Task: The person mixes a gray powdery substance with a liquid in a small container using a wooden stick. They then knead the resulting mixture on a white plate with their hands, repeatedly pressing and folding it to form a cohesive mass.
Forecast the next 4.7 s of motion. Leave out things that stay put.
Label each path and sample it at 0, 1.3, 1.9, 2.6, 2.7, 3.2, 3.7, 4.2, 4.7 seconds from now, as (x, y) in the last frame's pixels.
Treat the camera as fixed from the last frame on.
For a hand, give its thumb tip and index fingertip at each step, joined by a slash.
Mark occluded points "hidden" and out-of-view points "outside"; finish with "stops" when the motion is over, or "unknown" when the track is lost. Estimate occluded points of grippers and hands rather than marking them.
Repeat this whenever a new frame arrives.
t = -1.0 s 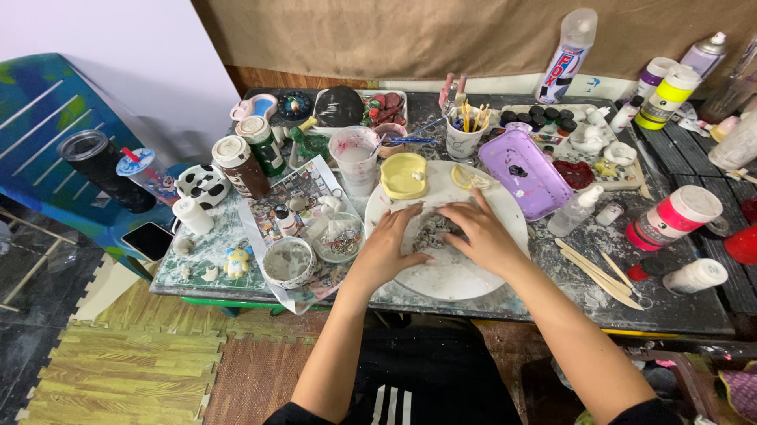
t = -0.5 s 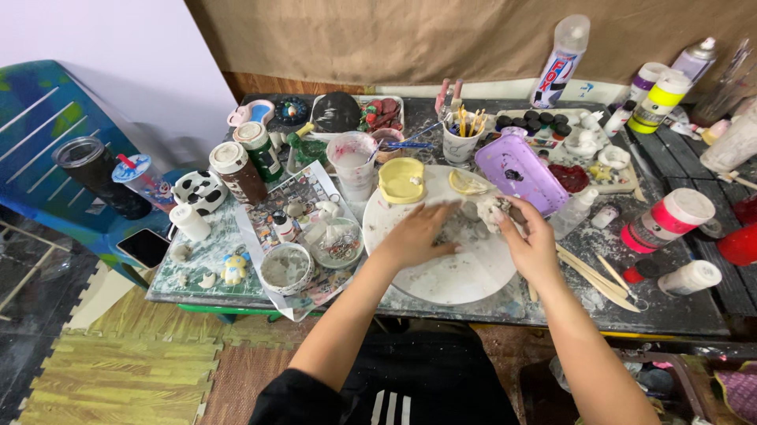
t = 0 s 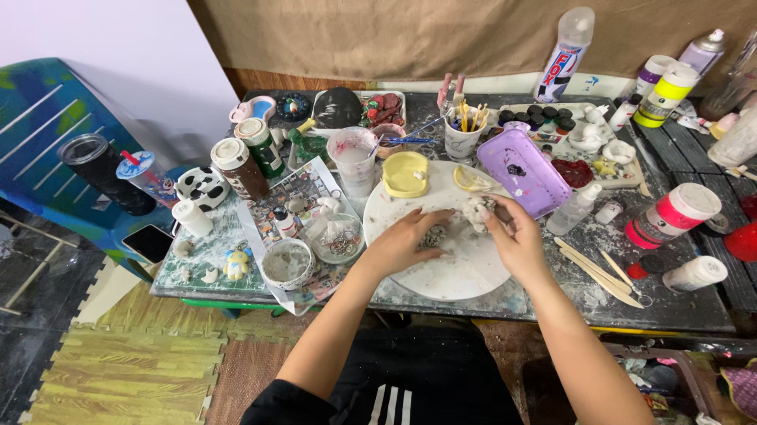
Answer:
pale gray clay lump: (477, 211) (439, 215) stops
crumbly dark gray clay mixture: (434, 235) (421, 241) (413, 246) (405, 247) (408, 250) (423, 247) (426, 240) (428, 233) (431, 225)
left hand: (444, 257)/(452, 211) (392, 250)/(393, 224) (390, 236)/(385, 210) (350, 233)/(352, 211) (349, 233)/(353, 211) (386, 216)/(403, 200) (402, 201)/(415, 177) (407, 209)/(423, 180) (404, 205)/(400, 185)
right hand: (484, 214)/(483, 195) (421, 261)/(428, 229) (417, 261)/(411, 239) (399, 249)/(402, 234) (400, 247)/(401, 236) (432, 239)/(431, 231) (423, 225)/(414, 205) (431, 222)/(426, 181) (458, 210)/(440, 197)

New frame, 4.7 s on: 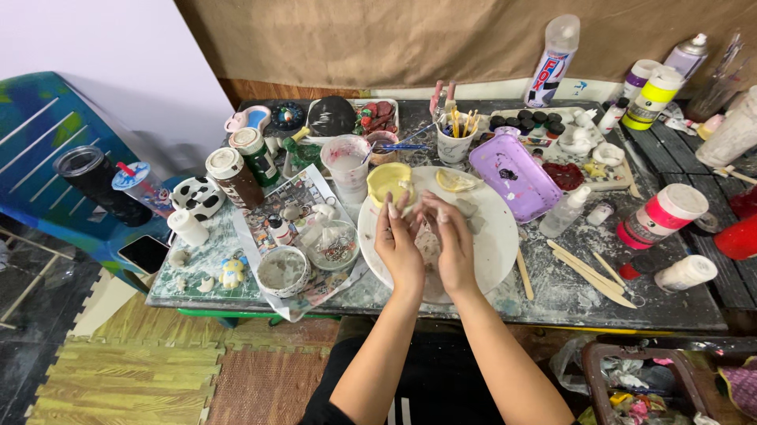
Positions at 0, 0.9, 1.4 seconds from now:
left hand: (392, 212)/(389, 192) (413, 204)/(399, 176) (398, 209)/(404, 194)
right hand: (445, 215)/(427, 202) (426, 218)/(409, 192) (442, 213)/(451, 176)

